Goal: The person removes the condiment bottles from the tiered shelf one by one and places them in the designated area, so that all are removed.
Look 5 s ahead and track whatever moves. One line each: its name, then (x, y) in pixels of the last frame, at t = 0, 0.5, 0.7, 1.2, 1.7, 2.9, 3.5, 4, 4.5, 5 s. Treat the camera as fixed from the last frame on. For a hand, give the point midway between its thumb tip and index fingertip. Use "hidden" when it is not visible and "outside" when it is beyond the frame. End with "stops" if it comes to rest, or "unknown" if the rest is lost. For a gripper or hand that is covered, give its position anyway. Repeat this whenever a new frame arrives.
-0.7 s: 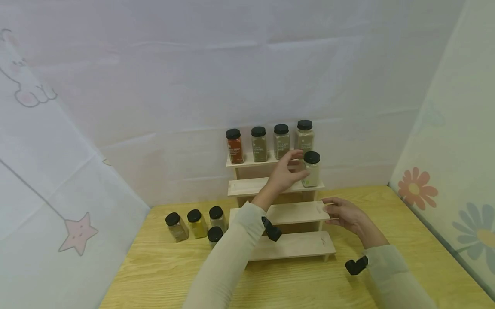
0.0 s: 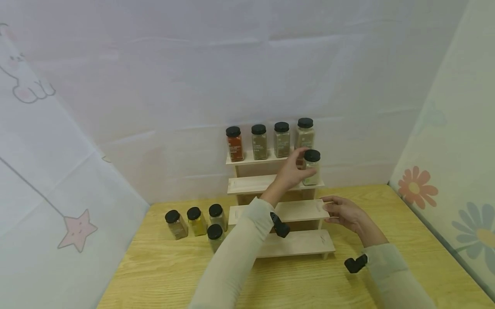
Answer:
white spice jar with black lid: (311, 168) (311, 170) (310, 171) (294, 175) (273, 183) (231, 195) (211, 201) (198, 206) (193, 214) (190, 223)
left hand: (307, 159) (307, 161) (306, 162) (290, 167) (269, 174) (226, 187) (205, 193) (191, 199) (184, 207) (182, 216)

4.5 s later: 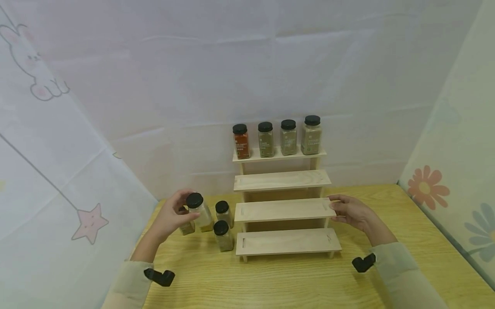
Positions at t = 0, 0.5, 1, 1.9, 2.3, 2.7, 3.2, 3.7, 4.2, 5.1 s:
white spice jar with black lid: (200, 210) (197, 219) (198, 228) (199, 235) stops
left hand: (191, 204) (189, 212) (190, 221) (191, 229) (192, 230) (194, 227) (200, 190) (211, 161) (223, 143) (234, 132)

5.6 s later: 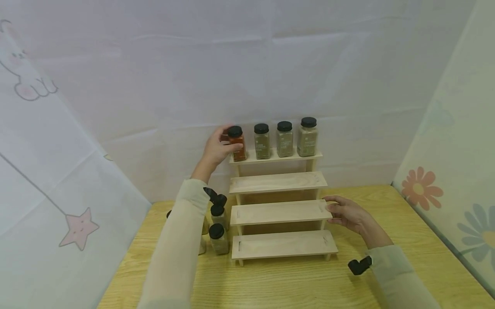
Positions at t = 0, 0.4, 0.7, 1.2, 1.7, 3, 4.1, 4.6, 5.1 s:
red spice jar with black lid: (237, 144) (229, 145) (221, 149) (210, 170) (193, 187) (165, 217) (166, 234) (169, 239) (171, 241)
left hand: (232, 134) (224, 136) (217, 140) (206, 163) (188, 180) (157, 211) (159, 227) (163, 230) (165, 233)

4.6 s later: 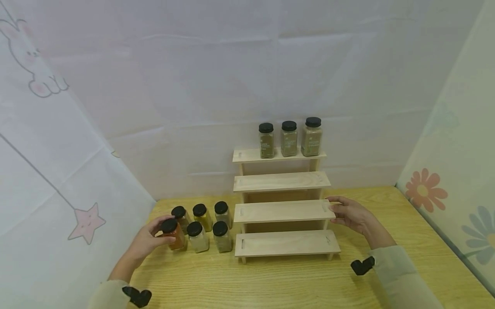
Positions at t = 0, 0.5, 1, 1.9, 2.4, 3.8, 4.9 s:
left hand: (168, 227) (170, 230) (170, 230) (184, 182) (211, 158) (252, 132) (258, 132)

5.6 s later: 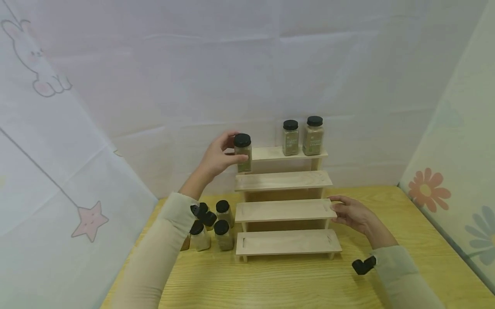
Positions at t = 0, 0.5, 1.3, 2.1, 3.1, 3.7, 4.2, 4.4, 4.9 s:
olive green spice jar with black lid: (243, 153) (221, 169) (208, 200) (209, 223) (217, 253) (220, 259) stops
left hand: (239, 146) (218, 161) (202, 193) (203, 217) (211, 246) (215, 252) (215, 253) (216, 245) (236, 195)

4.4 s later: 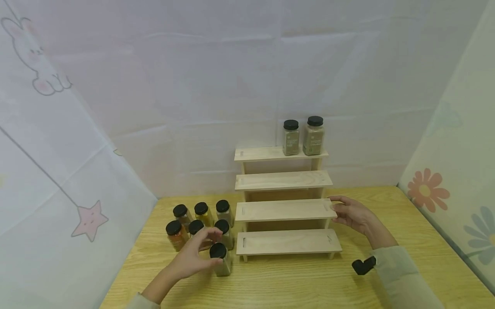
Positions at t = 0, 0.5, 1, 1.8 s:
left hand: (216, 245) (236, 195) (255, 162) (275, 136)

